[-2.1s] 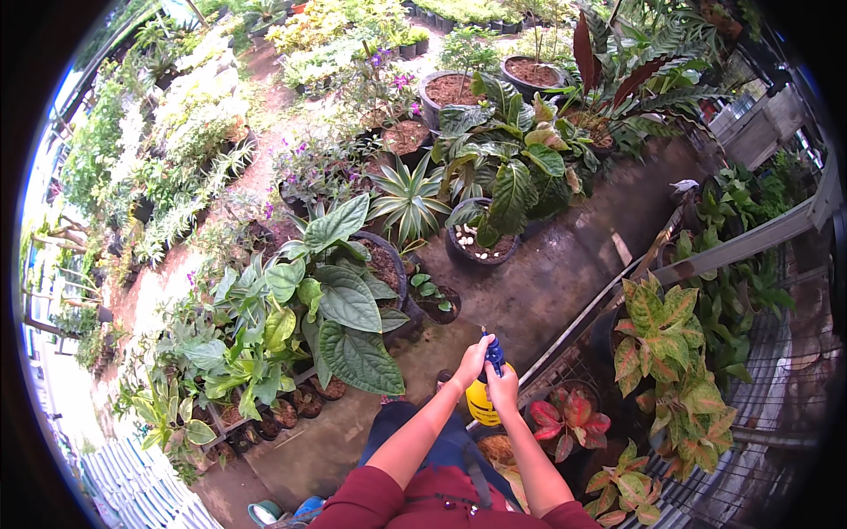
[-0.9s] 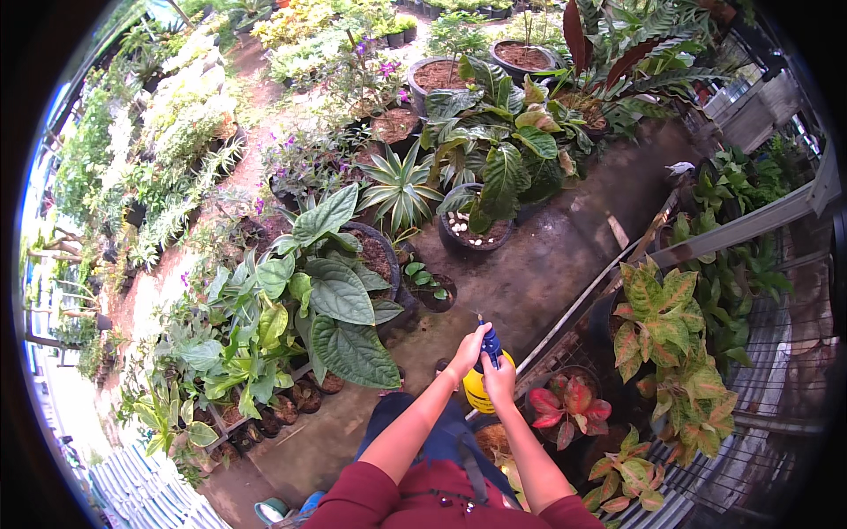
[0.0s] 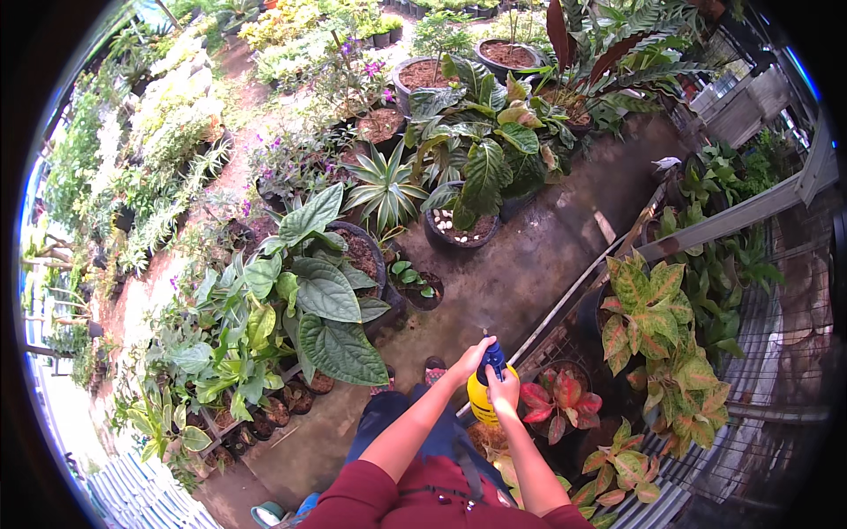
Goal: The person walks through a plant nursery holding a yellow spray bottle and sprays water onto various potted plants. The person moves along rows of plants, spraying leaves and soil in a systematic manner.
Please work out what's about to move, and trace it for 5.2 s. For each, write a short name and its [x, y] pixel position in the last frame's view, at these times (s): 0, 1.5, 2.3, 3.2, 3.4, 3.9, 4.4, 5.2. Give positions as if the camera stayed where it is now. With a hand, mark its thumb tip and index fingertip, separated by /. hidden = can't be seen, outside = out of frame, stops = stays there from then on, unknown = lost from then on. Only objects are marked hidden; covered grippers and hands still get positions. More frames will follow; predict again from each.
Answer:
yellow spray bottle with blue pump top: [488, 393] [326, 381] [385, 392] [382, 382] [412, 381] [462, 315] [455, 293] [440, 271]
left hand: [492, 336]/[499, 354] [319, 289]/[309, 310] [319, 282]/[328, 306] [378, 278]/[362, 297] [407, 288]/[394, 300] [390, 254]/[382, 266] [344, 239]/[343, 253] [312, 240]/[316, 255]
right hand: [488, 366]/[493, 383] [335, 350]/[347, 352] [386, 364]/[398, 353] [412, 363]/[422, 363] [443, 363]/[450, 361] [478, 313]/[483, 303] [457, 283]/[457, 269] [436, 269]/[434, 257]

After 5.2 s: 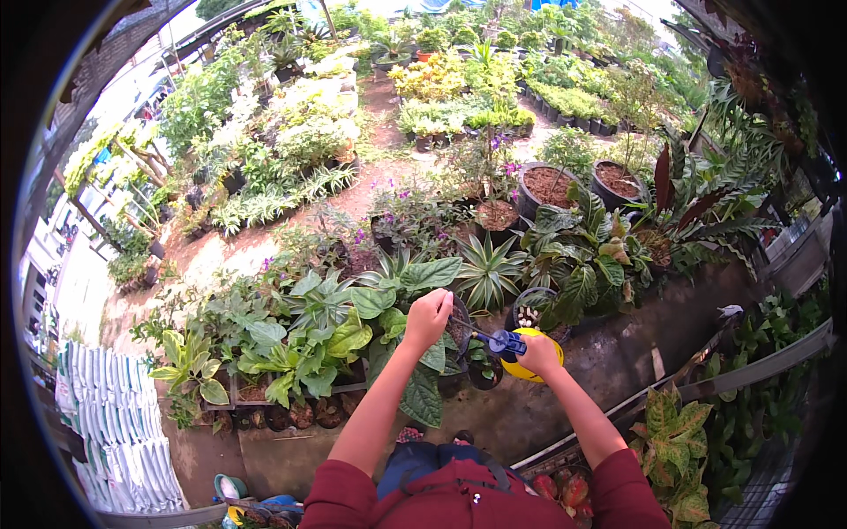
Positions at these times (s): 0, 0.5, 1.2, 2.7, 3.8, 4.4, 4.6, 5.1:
yellow spray bottle with blue pump top: [525, 353] [524, 364] [529, 359] [455, 409] [406, 379] [403, 380] [408, 373] [431, 396]
left hand: [450, 295]/[446, 307] [454, 305]/[448, 315] [465, 302]/[459, 313] [480, 304]/[465, 318] [408, 329]/[404, 333] [392, 330]/[390, 339] [391, 337]/[390, 344] [413, 346]/[411, 353]
right hand: [518, 352]/[520, 343] [522, 359]/[521, 351] [524, 361]/[526, 352] [478, 399]/[483, 398] [419, 372]/[425, 365] [413, 374]/[419, 369] [416, 376]/[422, 371] [436, 383]/[442, 372]

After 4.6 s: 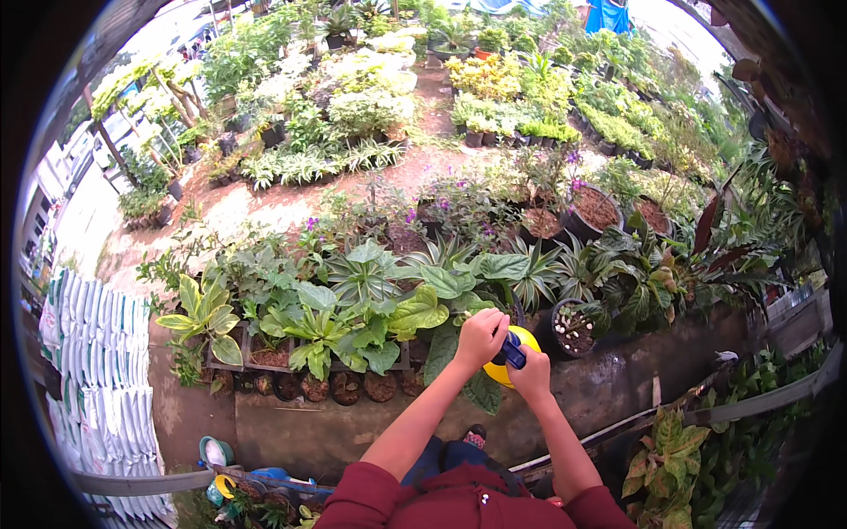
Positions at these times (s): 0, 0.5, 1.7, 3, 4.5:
yellow spray bottle with blue pump top: [510, 356] [522, 381] [582, 370] [542, 403] [260, 404]
left hand: [508, 319]/[500, 326] [521, 330]/[513, 337] [595, 341]/[587, 340] [561, 369]/[554, 370] [259, 358]/[263, 356]
right hand: [510, 360]/[516, 356] [524, 369]/[530, 360] [583, 371]/[588, 367] [553, 401]/[556, 403] [242, 384]/[249, 389]

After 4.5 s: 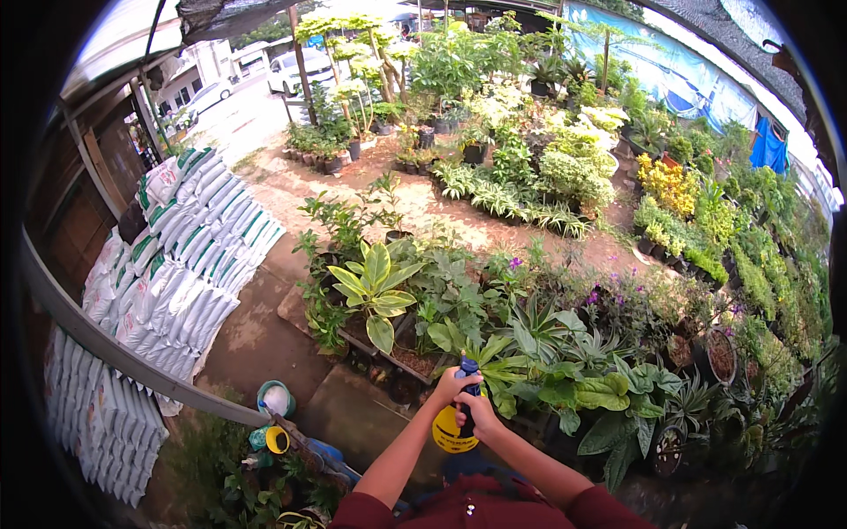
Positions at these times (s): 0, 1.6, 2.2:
yellow spray bottle with blue pump top: [458, 421] [420, 387] [420, 393]
left hand: [479, 378]/[478, 376] [436, 377]/[430, 386] [437, 380]/[436, 395]
right hand: [456, 396]/[460, 404] [420, 379]/[433, 383] [475, 351]/[463, 364]

